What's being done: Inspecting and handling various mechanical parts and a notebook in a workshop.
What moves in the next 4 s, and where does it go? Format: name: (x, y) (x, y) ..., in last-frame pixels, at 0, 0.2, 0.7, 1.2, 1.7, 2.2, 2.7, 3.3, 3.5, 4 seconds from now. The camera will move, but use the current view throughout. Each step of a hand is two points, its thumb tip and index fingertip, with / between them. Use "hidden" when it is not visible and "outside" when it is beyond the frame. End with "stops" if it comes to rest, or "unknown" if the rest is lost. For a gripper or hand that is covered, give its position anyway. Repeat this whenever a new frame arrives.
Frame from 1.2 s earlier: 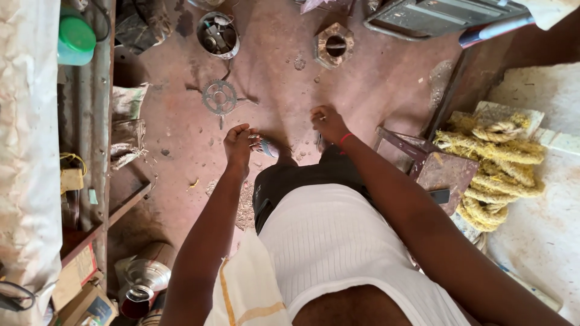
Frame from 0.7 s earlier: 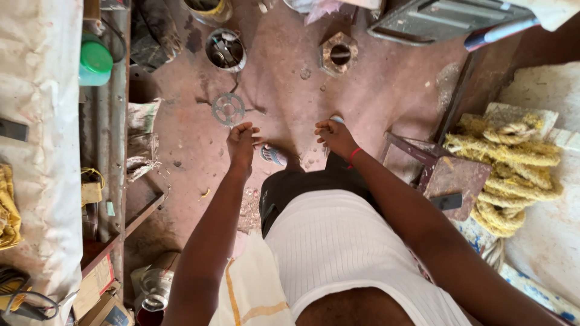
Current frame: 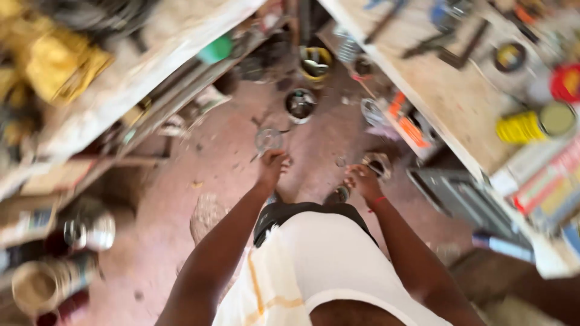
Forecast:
metal sprocket stand with legs: (269, 139) (269, 139) (269, 139) (269, 139) (269, 139) (269, 139) (269, 139) (268, 147) (272, 152) (289, 200)
left hand: (284, 156)/(284, 154) (282, 165)/(282, 161) (297, 153)/(297, 148) (297, 159)/(296, 162) (283, 160)/(286, 158) (260, 167)/(260, 166) (269, 154)/(267, 152) (273, 143)/(271, 141) (277, 149)/(276, 147) (292, 198)/(291, 196)
right hand: (349, 170)/(347, 169) (360, 155)/(357, 156) (321, 158)/(315, 155) (324, 151)/(315, 150) (322, 155)/(315, 155) (314, 145)/(314, 140) (295, 152)/(296, 148) (300, 155)/(301, 150) (301, 150)/(302, 146) (305, 149)/(306, 146)

